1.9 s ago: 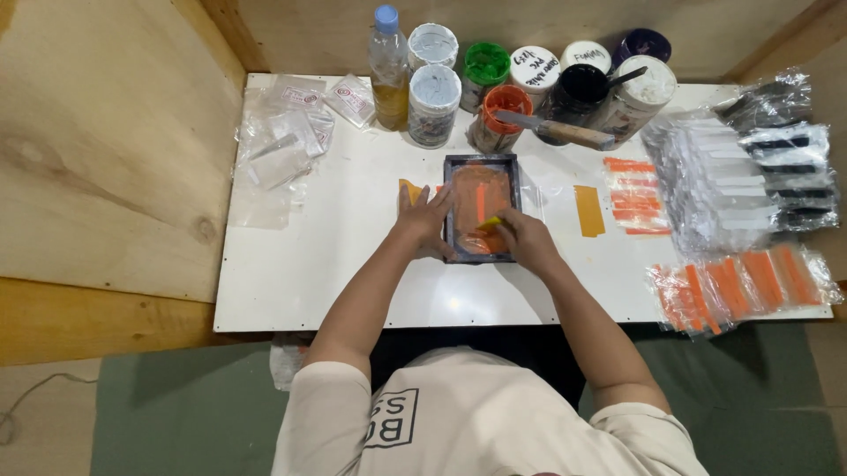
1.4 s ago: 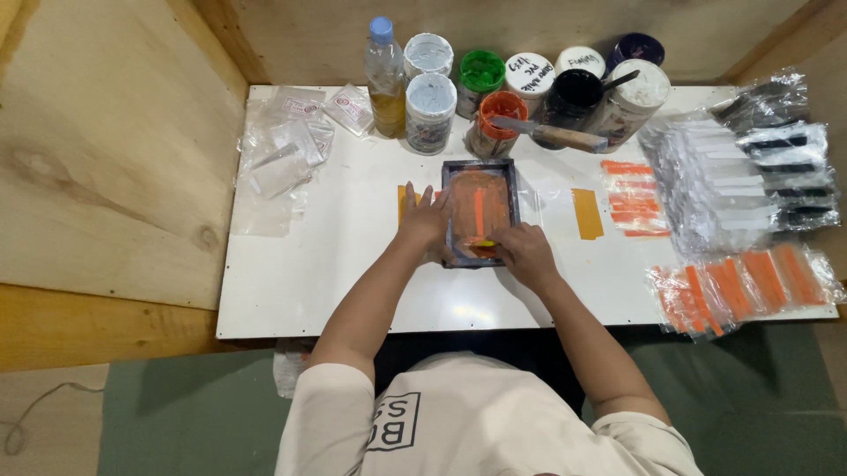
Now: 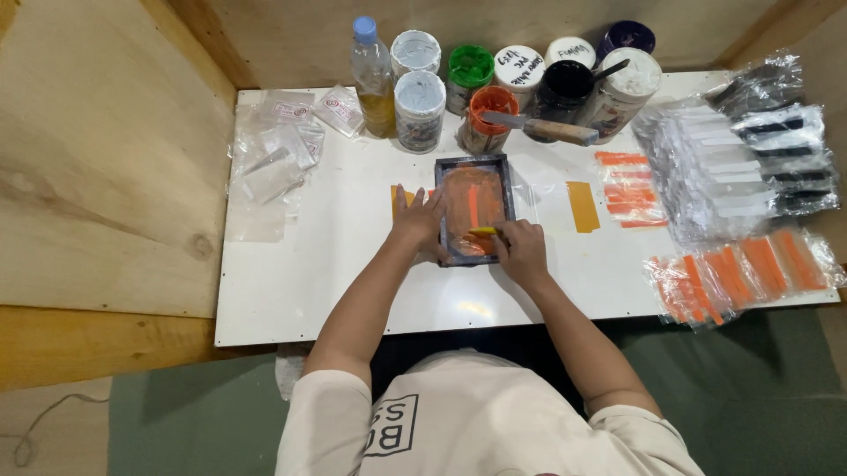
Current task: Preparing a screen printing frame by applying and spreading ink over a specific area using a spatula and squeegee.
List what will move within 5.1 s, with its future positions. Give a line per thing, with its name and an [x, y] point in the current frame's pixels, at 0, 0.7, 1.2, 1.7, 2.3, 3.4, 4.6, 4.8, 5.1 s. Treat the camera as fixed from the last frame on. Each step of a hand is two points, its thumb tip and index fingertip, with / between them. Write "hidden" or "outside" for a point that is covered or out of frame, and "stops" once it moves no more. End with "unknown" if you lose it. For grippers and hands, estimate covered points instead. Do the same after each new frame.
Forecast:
small yellow squeegee: [482, 233] [486, 184] [478, 172] [470, 203] [484, 173] [489, 170] [463, 224] [475, 179] [476, 181]
right hand: [495, 234]/[494, 229] [497, 182]/[491, 171] [483, 168]/[480, 162] [469, 196]/[463, 187] [487, 166]/[484, 161] [495, 164]/[497, 157] [463, 219]/[457, 210] [479, 173]/[478, 164] [476, 174]/[476, 167]

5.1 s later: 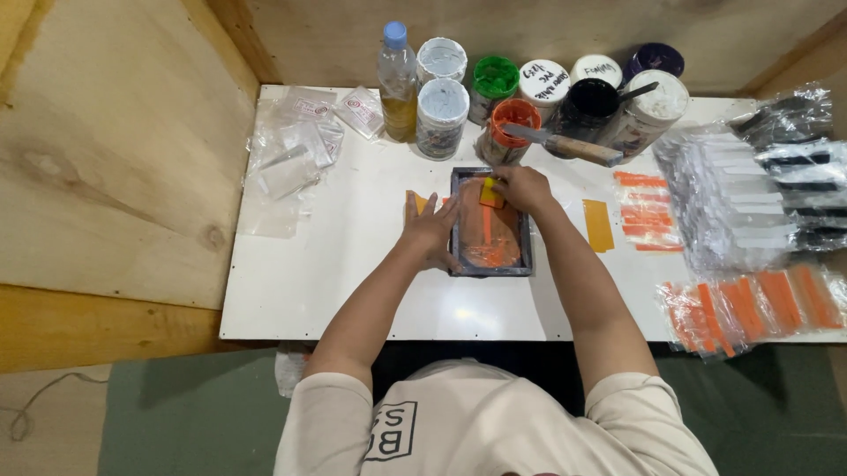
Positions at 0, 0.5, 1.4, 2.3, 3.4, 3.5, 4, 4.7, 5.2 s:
small yellow squeegee: [491, 192] [485, 235] [497, 228] [490, 194] [494, 184] [488, 190] [477, 231] [492, 200] [488, 217]
right hand: [492, 184]/[491, 177] [483, 229]/[481, 221] [499, 223]/[495, 213] [490, 186]/[490, 181] [497, 178]/[497, 172] [493, 181]/[490, 177] [478, 226]/[474, 217] [495, 193]/[493, 185] [489, 209]/[489, 201]

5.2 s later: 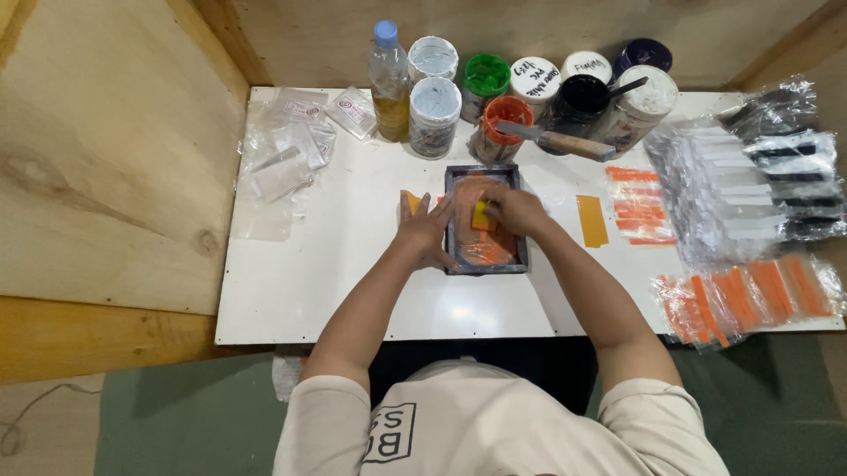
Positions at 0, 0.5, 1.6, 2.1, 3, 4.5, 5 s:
small yellow squeegee: [483, 216] [485, 195] [479, 197] [475, 221] [486, 185] [484, 187] [480, 208]
left hand: [459, 270]/[453, 204] [459, 271]/[454, 204] [457, 271]/[454, 204] [458, 271]/[454, 202] [458, 271]/[455, 204] [455, 260]/[456, 236] [453, 258]/[454, 233]
right hand: [484, 208]/[484, 200] [485, 189]/[483, 180] [482, 189]/[477, 179] [473, 214]/[471, 206] [490, 182]/[489, 178] [487, 181]/[484, 173] [478, 202]/[475, 191]

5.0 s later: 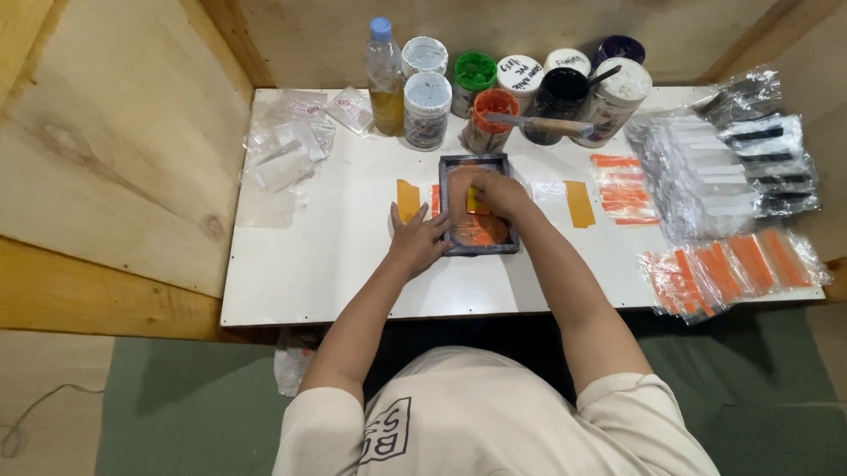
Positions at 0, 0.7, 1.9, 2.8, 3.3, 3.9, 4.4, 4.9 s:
small yellow squeegee: [476, 200] [476, 215] [465, 184] [479, 197] [474, 216] [472, 174] [465, 211] [483, 172]
left hand: [452, 242]/[453, 220] [451, 206]/[446, 181] [448, 197]/[444, 170] [444, 209]/[444, 172] stops
right hand: [475, 194]/[471, 184] [479, 213]/[473, 205] [465, 177]/[459, 170] [483, 190]/[484, 184] [474, 209]/[472, 203] [474, 167]/[475, 163] [465, 205]/[461, 197] [484, 163]/[483, 160]

